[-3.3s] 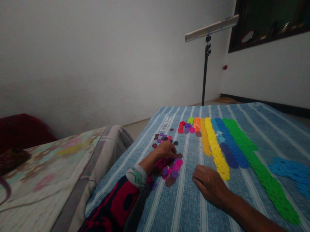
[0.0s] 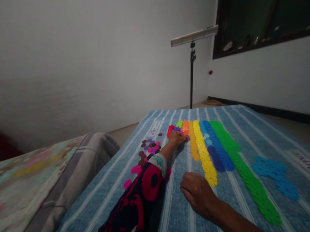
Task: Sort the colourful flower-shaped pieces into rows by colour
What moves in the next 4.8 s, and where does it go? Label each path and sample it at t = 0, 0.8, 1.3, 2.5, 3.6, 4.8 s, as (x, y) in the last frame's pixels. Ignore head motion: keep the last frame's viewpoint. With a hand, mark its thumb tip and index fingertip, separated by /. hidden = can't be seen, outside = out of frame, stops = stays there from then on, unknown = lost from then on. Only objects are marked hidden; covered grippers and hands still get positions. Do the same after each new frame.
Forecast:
pink flower-shaped piece: (169, 171) (169, 171) (169, 171) (173, 149) (173, 133) hidden
right hand: (184, 188)/(184, 194) (184, 187)/(185, 193) (185, 188)/(186, 193) (185, 188)/(185, 194) (185, 188)/(185, 195) (194, 200)/(190, 205)

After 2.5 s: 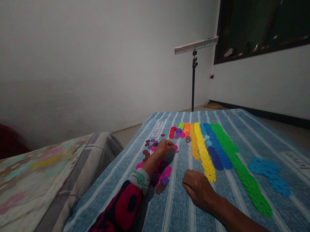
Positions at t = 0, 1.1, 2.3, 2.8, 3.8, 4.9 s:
pink flower-shaped piece: (175, 148) (175, 134) hidden hidden hidden hidden
pink flower-shaped piece: (168, 170) (168, 170) (170, 172) (174, 158) (181, 134) (183, 136)
left hand: (173, 148)/(175, 149) (174, 141)/(176, 141) (166, 176)/(167, 175) (172, 156)/(171, 157) (177, 136)/(179, 135) (167, 173)/(169, 171)
right hand: (186, 184)/(186, 189) (186, 183)/(186, 189) (194, 194)/(190, 198) stops

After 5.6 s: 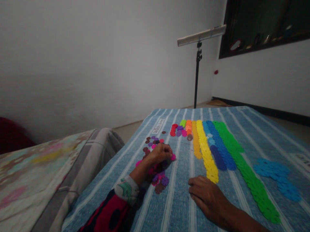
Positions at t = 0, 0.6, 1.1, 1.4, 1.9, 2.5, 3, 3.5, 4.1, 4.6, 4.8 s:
pink flower-shaped piece: (173, 157) (183, 132) (184, 135) stops
left hand: (171, 157)/(171, 157) (180, 136)/(182, 135) (179, 135)/(181, 134) (171, 145)/(173, 146) (163, 164)/(163, 167) stops

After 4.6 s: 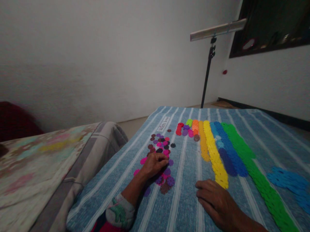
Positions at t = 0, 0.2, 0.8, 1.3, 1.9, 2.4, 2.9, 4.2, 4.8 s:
purple flower-shaped piece: hidden hidden hidden hidden hidden hidden (168, 173) (184, 131) (185, 133)
left hand: (167, 162)/(168, 166) (168, 162)/(168, 165) (166, 161)/(167, 164) (166, 160)/(167, 162) (162, 168)/(165, 167) (166, 172)/(165, 171) (168, 174)/(163, 175) (181, 133)/(182, 136) (178, 134)/(179, 133)

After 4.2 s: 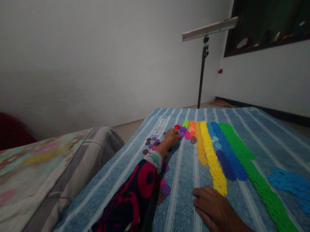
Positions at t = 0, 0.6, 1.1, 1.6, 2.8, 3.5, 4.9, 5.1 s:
purple flower-shaped piece: (167, 168) (167, 168) (167, 168) (167, 169) (180, 134) stops
pink flower-shaped piece: hidden hidden hidden hidden hidden (155, 156) (163, 156) (177, 143)
left hand: (178, 136)/(179, 139) (175, 137)/(176, 136) (164, 167)/(167, 166) (164, 171)/(164, 168) (178, 136)/(181, 134) (153, 153)/(156, 154) (165, 155)/(159, 156) (175, 144)/(174, 146)

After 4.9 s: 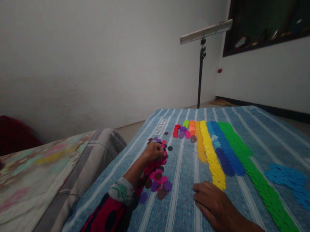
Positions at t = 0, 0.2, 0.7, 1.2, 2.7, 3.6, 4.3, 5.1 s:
pink flower-shaped piece: (165, 155) (178, 142) (187, 134) (187, 136) (187, 136) (187, 136) hidden hidden
pink flower-shaped piece: hidden hidden hidden hidden (163, 148) (169, 141) (186, 135) (188, 137)
left hand: (166, 154)/(160, 154) (176, 143)/(174, 145) (183, 136)/(185, 137) unknown

